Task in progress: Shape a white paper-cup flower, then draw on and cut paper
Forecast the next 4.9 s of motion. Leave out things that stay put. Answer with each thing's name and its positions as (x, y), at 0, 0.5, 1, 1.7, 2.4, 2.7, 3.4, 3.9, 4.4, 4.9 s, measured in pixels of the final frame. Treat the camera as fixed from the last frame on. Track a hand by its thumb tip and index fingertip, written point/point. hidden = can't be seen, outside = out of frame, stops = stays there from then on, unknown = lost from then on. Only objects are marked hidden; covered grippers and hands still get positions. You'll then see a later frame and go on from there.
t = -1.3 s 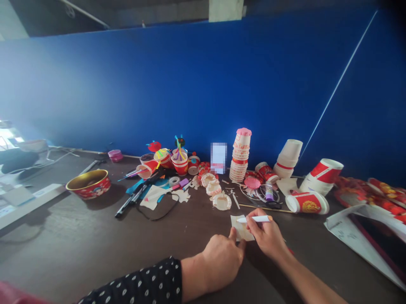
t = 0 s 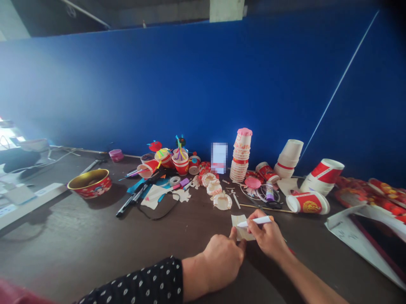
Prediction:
white marker with orange end: (256, 221) (255, 220) (254, 222) (255, 220) (255, 221) (255, 222) (256, 220) (255, 221) (255, 220) (263, 216)
right hand: (248, 219)/(250, 226) (247, 219)/(248, 224) (247, 220)/(248, 226) (248, 219)/(249, 225) (247, 218)/(249, 226) (247, 220)/(250, 228) (248, 217)/(249, 225) (247, 218)/(249, 225) (248, 218)/(250, 226) (255, 211)/(256, 220)

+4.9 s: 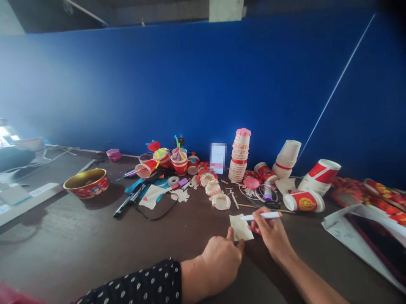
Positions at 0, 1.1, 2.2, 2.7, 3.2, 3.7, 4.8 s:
white marker with orange end: (261, 216) (259, 218) (252, 219) (255, 219) (254, 220) (257, 217) (261, 216)
right hand: (253, 211)/(255, 220) (250, 215)/(251, 220) (246, 219)/(247, 224) (247, 217)/(250, 224) (247, 218)/(249, 226) (249, 215)/(250, 222) (252, 212)/(253, 216)

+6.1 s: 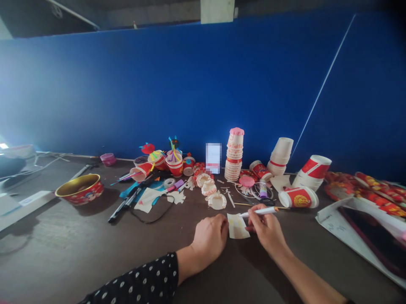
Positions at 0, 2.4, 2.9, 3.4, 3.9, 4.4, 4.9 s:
small white paper piece: (238, 226) (238, 214) (238, 221) stops

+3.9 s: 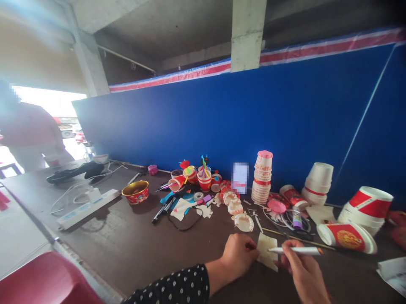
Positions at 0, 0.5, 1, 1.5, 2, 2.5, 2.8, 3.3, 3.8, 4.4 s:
white marker with orange end: (296, 250) (297, 248) (291, 247) (289, 245) (289, 244) (290, 244) (290, 243) (291, 243) (291, 243) (288, 242)
right hand: (283, 243)/(283, 251) (282, 241)/(282, 248) (277, 241)/(279, 249) (276, 240)/(278, 247) (276, 240)/(279, 245) (276, 240)/(276, 246) (277, 239)/(278, 245) stops

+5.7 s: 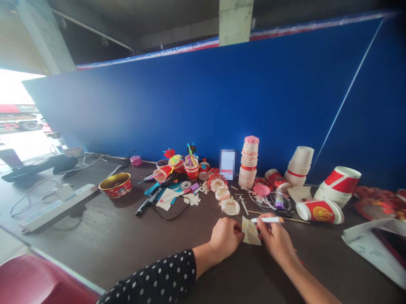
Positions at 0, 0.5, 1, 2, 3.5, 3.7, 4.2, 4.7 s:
white marker with orange end: (267, 220) (268, 220) (269, 220) (277, 223) (269, 223) (271, 222) (270, 222) (267, 222)

